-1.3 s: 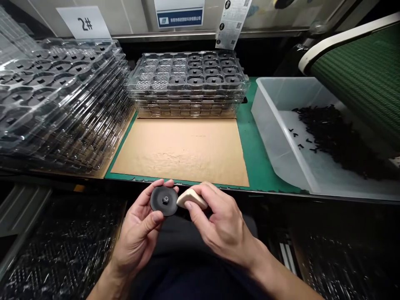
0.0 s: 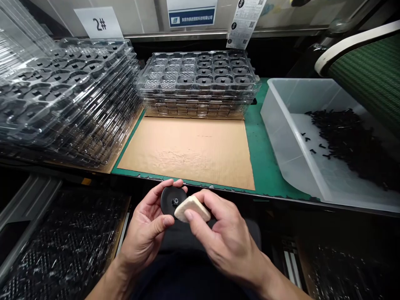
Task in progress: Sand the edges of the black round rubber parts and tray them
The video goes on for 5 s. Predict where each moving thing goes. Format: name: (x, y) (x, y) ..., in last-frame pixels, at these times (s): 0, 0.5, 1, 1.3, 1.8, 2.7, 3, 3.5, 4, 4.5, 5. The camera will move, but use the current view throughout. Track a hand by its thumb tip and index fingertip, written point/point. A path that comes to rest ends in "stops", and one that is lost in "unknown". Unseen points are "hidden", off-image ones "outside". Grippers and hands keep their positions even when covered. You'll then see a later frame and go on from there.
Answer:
black round rubber part: (174, 201) (178, 204) (180, 208) (183, 212) (188, 216) (188, 205) (187, 221) (185, 197) (184, 227) (186, 204) (183, 202)
cream sanding block: (191, 209) (195, 211) (199, 212) (202, 217) (200, 203) (205, 205) (198, 210) (198, 210) (189, 217) (199, 210) (195, 214)
left hand: (175, 212)/(170, 181) (175, 210)/(176, 182) (173, 196)/(183, 190) (177, 196)/(190, 194) (182, 198)/(195, 197) (181, 195)/(189, 188) (187, 200)/(198, 208) (184, 204)/(181, 184) (182, 204)/(192, 217) (185, 212)/(182, 187) (187, 219)/(177, 189)
right hand: (194, 203)/(192, 209) (197, 205)/(200, 214) (200, 209)/(204, 220) (202, 211)/(208, 221) (206, 205)/(201, 211) (202, 207)/(198, 211) (204, 211)/(195, 215) (198, 204)/(203, 218) (195, 214)/(188, 218) (197, 205)/(199, 216) (194, 211)/(201, 222)

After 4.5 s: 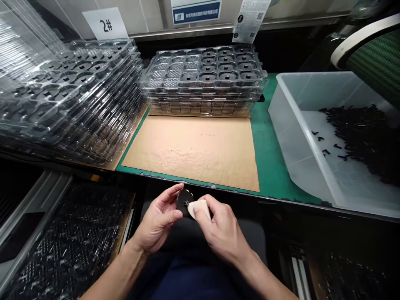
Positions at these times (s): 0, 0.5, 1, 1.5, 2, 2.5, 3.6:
black round rubber part: (186, 203) (182, 201) (183, 204) (183, 222) (195, 216) (209, 209) (299, 240)
cream sanding block: (199, 209) (193, 212) (197, 205) (190, 210) (215, 214) (221, 229) (327, 273)
left hand: (184, 211)/(182, 185) (185, 218)/(177, 187) (183, 218)/(178, 188) (178, 226)/(185, 201) (189, 222)/(193, 190) (214, 214)/(210, 188) (294, 229)/(277, 208)
right hand: (197, 204)/(198, 215) (193, 210)/(199, 221) (199, 204)/(198, 212) (196, 209)/(195, 217) (214, 201)/(209, 205) (220, 208)/(216, 228) (321, 241)/(305, 256)

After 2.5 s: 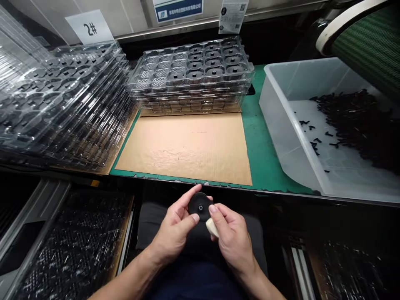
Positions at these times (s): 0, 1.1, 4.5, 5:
black round rubber part: (200, 208) (288, 232) hidden hidden
cream sanding block: (212, 226) (315, 263) hidden hidden
left hand: (203, 212)/(201, 186) (280, 221)/(267, 202) unknown
right hand: (210, 206)/(208, 226) (308, 232)/(295, 248) unknown

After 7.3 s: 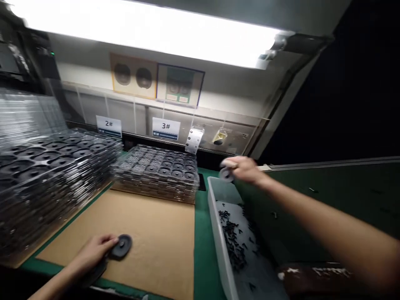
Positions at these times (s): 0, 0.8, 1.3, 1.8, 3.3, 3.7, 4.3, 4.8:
cream sanding block: (230, 163) outside outside outside outside outside outside outside
black round rubber part: (94, 272) (95, 296) outside outside outside outside outside outside
black round rubber part: (226, 174) (142, 221) stops
black round rubber part: (225, 165) (156, 204) stops
left hand: (130, 233)/(113, 245) (106, 246)/(110, 247) outside outside/(99, 299) outside outside outside outside
right hand: (224, 164)/(226, 165) (109, 291)/(109, 299) outside outside outside outside outside outside

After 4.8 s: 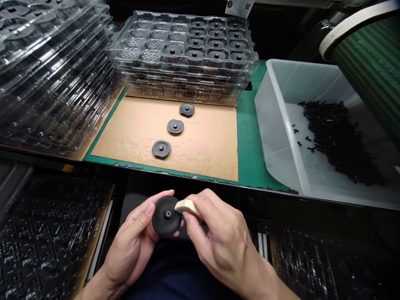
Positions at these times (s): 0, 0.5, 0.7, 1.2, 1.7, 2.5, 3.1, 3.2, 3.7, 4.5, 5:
cream sanding block: (188, 208) (188, 209) (186, 230) (189, 225) (187, 215) (183, 221) (169, 231) (188, 207) (176, 219) (175, 214) (175, 210)
black round rubber part: (167, 216) (167, 220) (165, 219) (165, 217) (170, 224) (167, 205) (169, 234) (170, 206) (167, 229) (163, 200) (166, 223)
left hand: (155, 201)/(169, 192) (159, 203)/(175, 197) (158, 202)/(172, 197) (158, 205)/(173, 197) (164, 208)/(177, 199) (160, 207)/(162, 185) (166, 209)/(179, 211) (163, 207)/(169, 191) (166, 209)/(180, 209) (162, 214)/(155, 183) (155, 217)/(168, 199)
right hand: (191, 218)/(186, 231) (193, 220)/(190, 233) (189, 224)/(188, 238) (192, 221)/(192, 236) (191, 221)/(187, 231) (185, 213)/(185, 228) (180, 225)/(171, 227) (186, 210)/(185, 221) (184, 217)/(174, 219) (177, 212)/(175, 223) (180, 211)/(177, 219)

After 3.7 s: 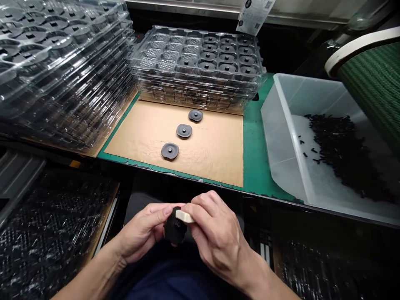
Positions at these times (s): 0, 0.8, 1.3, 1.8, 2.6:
cream sanding block: (185, 217) (185, 211) (184, 208) (211, 205) (191, 239)
black round rubber part: (176, 226) (174, 198) (174, 220) (180, 215) (175, 214)
left hand: (175, 206)/(187, 209) (173, 211)/(166, 182) (165, 213)/(176, 198) (182, 205)/(190, 196) (192, 208)/(187, 204)
right hand: (193, 215)/(183, 217) (187, 209)/(185, 220) (189, 210)/(185, 217) (207, 202)/(202, 200) (185, 217)/(187, 233)

